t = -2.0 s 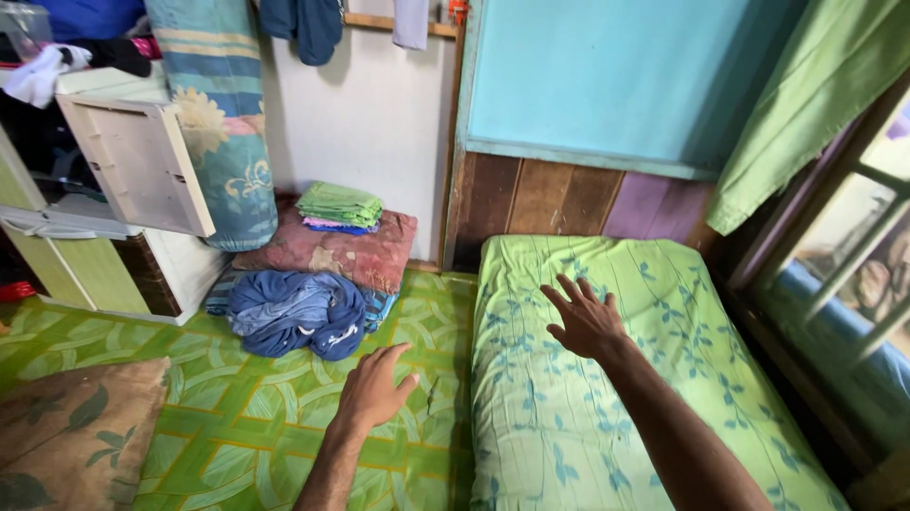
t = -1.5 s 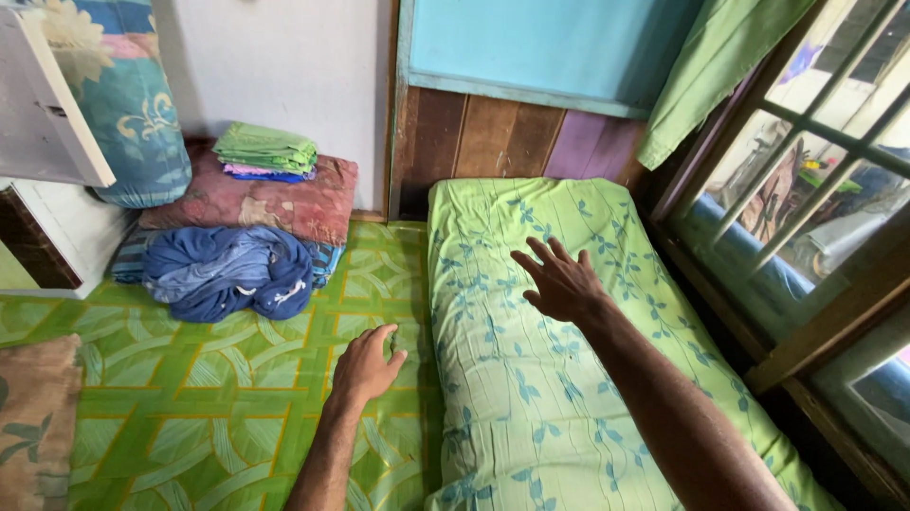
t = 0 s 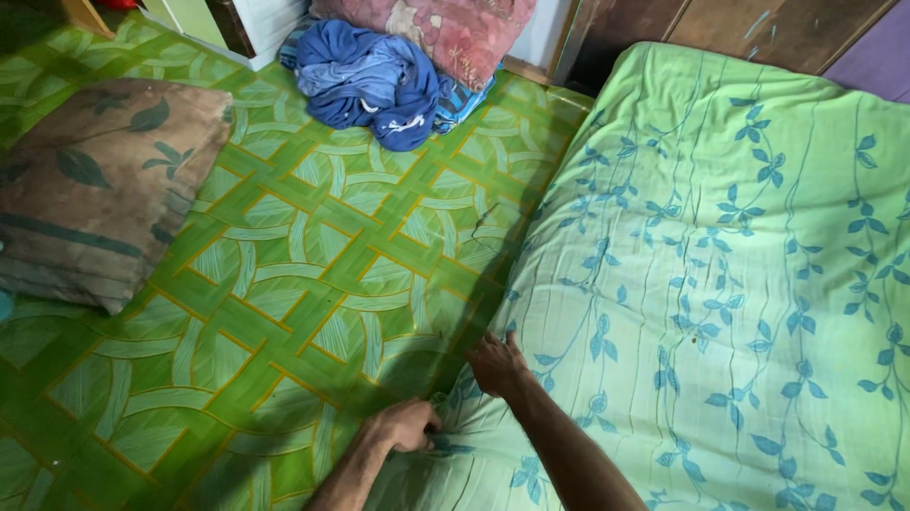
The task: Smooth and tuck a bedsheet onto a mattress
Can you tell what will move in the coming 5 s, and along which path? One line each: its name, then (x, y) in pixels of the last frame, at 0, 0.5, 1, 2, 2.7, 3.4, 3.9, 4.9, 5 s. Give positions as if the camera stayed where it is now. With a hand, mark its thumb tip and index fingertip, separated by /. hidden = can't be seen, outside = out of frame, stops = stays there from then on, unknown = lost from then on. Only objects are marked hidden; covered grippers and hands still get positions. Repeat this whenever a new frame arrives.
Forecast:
green leaf-patterned bedsheet: (725, 341) (670, 334) (649, 335) (720, 334) stops
left hand: (429, 449)/(438, 431) (415, 457)/(426, 441) (411, 447)/(418, 438) (387, 396)/(391, 392) (369, 51)/outside unknown
right hand: (489, 374)/(469, 355) (458, 370)/(464, 361) (439, 400)/(449, 395) (443, 370)/(448, 359) (551, 67)/outside unknown

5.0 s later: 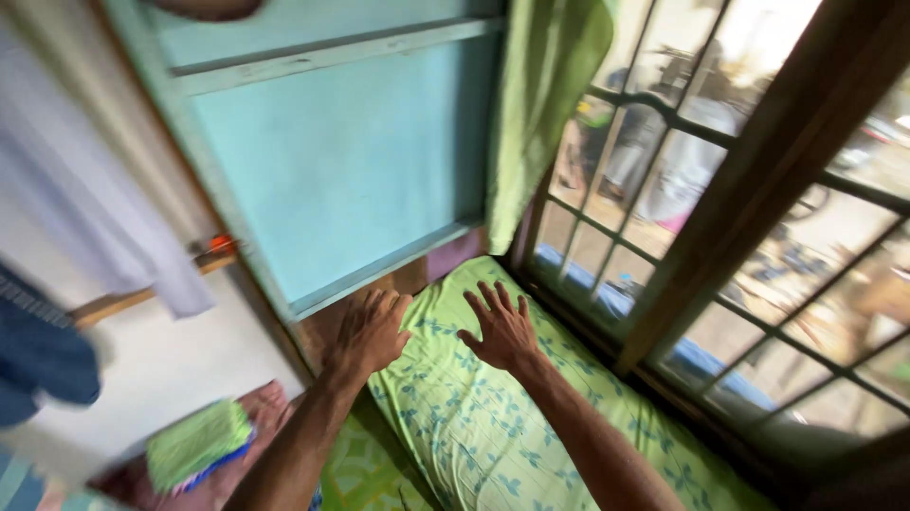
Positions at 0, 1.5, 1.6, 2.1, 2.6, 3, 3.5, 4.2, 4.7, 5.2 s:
green leaf-patterned bedsheet: (505, 419) (505, 419) (505, 419) (505, 419) outside outside outside outside outside outside
left hand: (408, 335)/(404, 299) outside outside outside outside outside outside outside outside outside
right hand: (459, 338)/(468, 296) outside outside outside outside outside outside outside outside outside

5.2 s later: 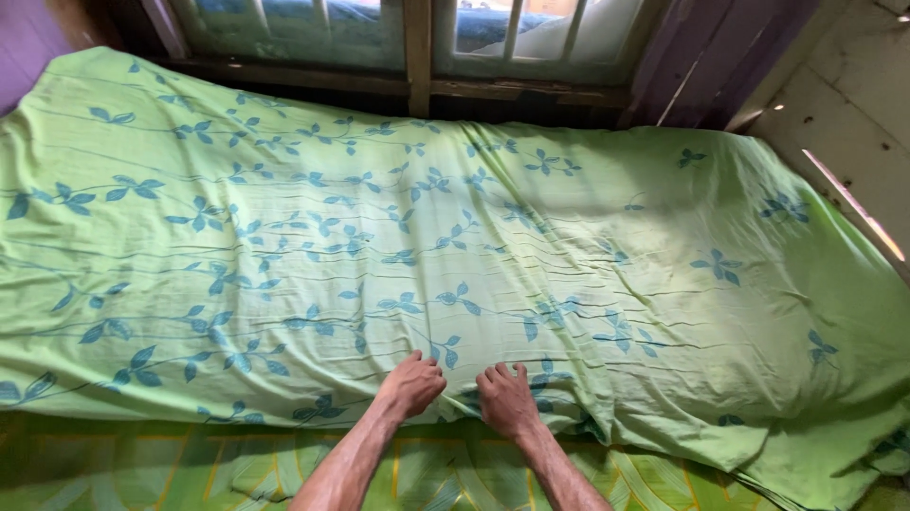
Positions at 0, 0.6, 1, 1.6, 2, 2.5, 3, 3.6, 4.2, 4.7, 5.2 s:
green leaf-patterned bedsheet: (448, 270) (414, 272) (389, 273) (392, 269) (420, 263) (445, 256) (447, 263) (494, 271) (499, 272) (488, 272) (483, 276)
left hand: (430, 390)/(428, 394) (356, 377)/(360, 373) (340, 399)/(344, 400) (401, 431)/(400, 425) (443, 424)/(457, 406) (448, 433)/(444, 424) (449, 448)/(447, 449) (539, 391)/(550, 371) (540, 394)/(555, 371) (548, 401)/(555, 374) (550, 420)/(559, 386)
right hand: (485, 394)/(483, 386) (416, 403)/(423, 368) (401, 407)/(397, 393) (426, 413)/(424, 406) (483, 439)/(487, 426) (474, 428)/(490, 429) (492, 447)/(496, 447) (627, 357)/(649, 348) (676, 379)/(682, 386) (641, 382)/(649, 378) (649, 392)/(664, 402)

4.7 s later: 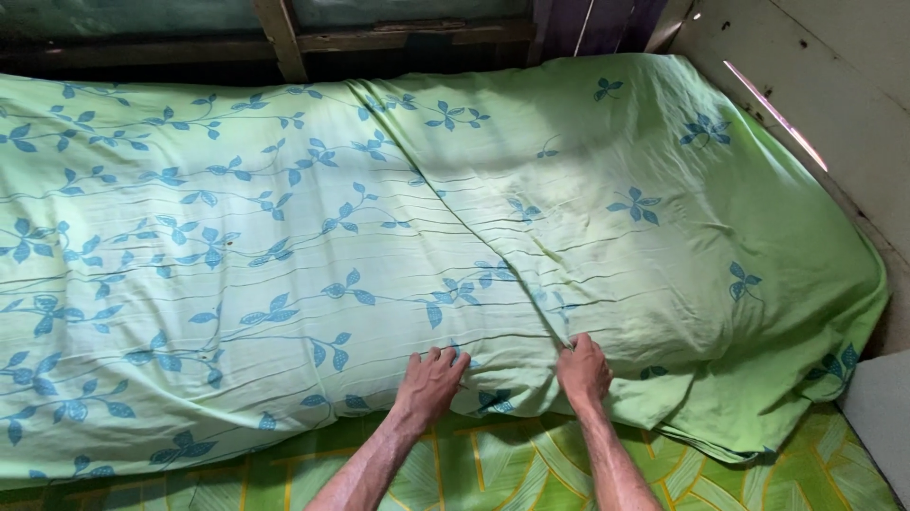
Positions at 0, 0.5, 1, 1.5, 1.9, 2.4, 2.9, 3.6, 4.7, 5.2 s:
green leaf-patterned bedsheet: (370, 255) (367, 260) (437, 229) (437, 229) (437, 229) (437, 229) (437, 229) (449, 228) (488, 237) (501, 234)
left hand: (457, 390)/(462, 358) (457, 413)/(467, 372) (494, 371)/(498, 334) (587, 301)/(580, 290) (667, 274)/(660, 262) (627, 256)/(620, 247) (565, 238)/(564, 235) (581, 272)/(564, 258) (629, 307)/(620, 298) (667, 311)/(655, 307)
right hand: (564, 348)/(574, 342) (572, 359)/(592, 365) (646, 326)/(664, 309) (724, 342)/(737, 317) (794, 368)/(811, 350) (703, 313)/(718, 302) (613, 234)/(620, 217) (596, 254)/(600, 250) (678, 303)/(688, 286) (742, 283)/(746, 280)

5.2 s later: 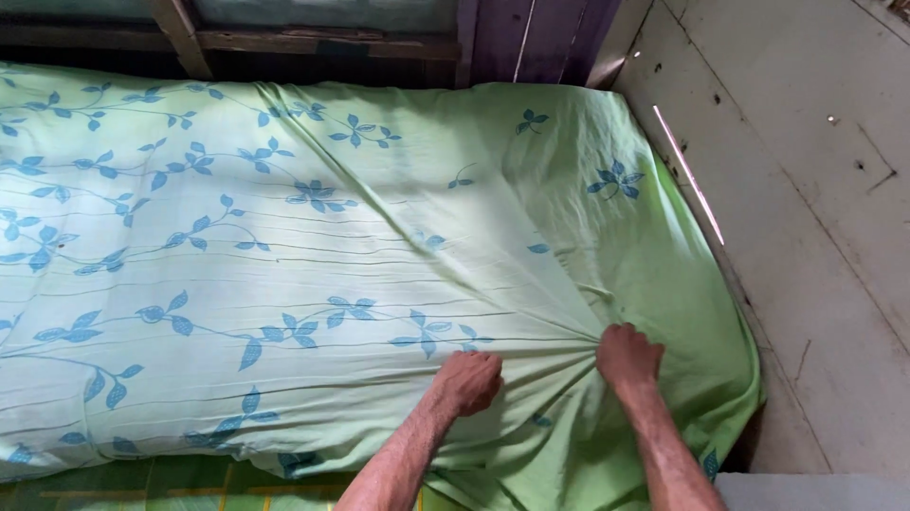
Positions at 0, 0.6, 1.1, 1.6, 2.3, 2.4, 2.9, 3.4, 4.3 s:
green leaf-patterned bedsheet: (320, 277) (344, 274) (364, 273) (362, 277) (357, 266) (353, 262) (353, 268) (375, 267) (391, 279)
left hand: (498, 380)/(489, 374) (494, 403)/(501, 384) (495, 408)/(496, 405) (505, 430)/(511, 415) (506, 491)/(515, 430) (506, 487)/(510, 436) (487, 482)/(476, 463) (515, 414)/(511, 398) (568, 403)/(561, 386)
right hand: (603, 355)/(610, 351) (594, 406)/(622, 379) (643, 400)/(657, 392) (652, 385)/(663, 383) (570, 383)/(557, 380) (578, 380)/(561, 371) (593, 382)/(567, 370) (656, 358)/(706, 360) (726, 325)/(739, 319)

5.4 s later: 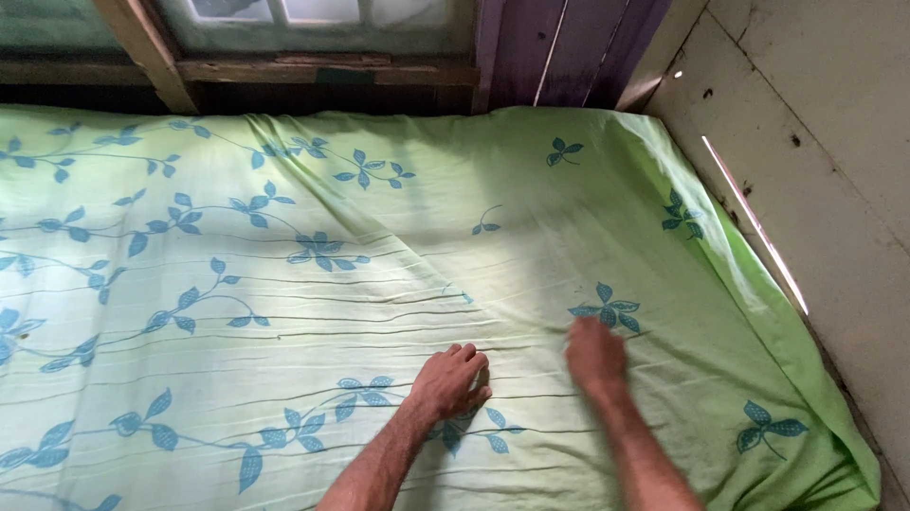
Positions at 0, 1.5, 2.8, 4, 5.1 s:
green leaf-patterned bedsheet: (355, 312) (380, 298) (401, 296) (366, 299) (434, 305)
left hand: (489, 394)/(480, 369) (491, 392)/(503, 378) (462, 337)/(460, 320) (410, 313)/(406, 296) (556, 361)/(554, 353)
right hand: (577, 337)/(579, 332) (457, 331)/(457, 304) (670, 303)/(694, 275) (578, 279)/(596, 255) (718, 327)/(750, 300)

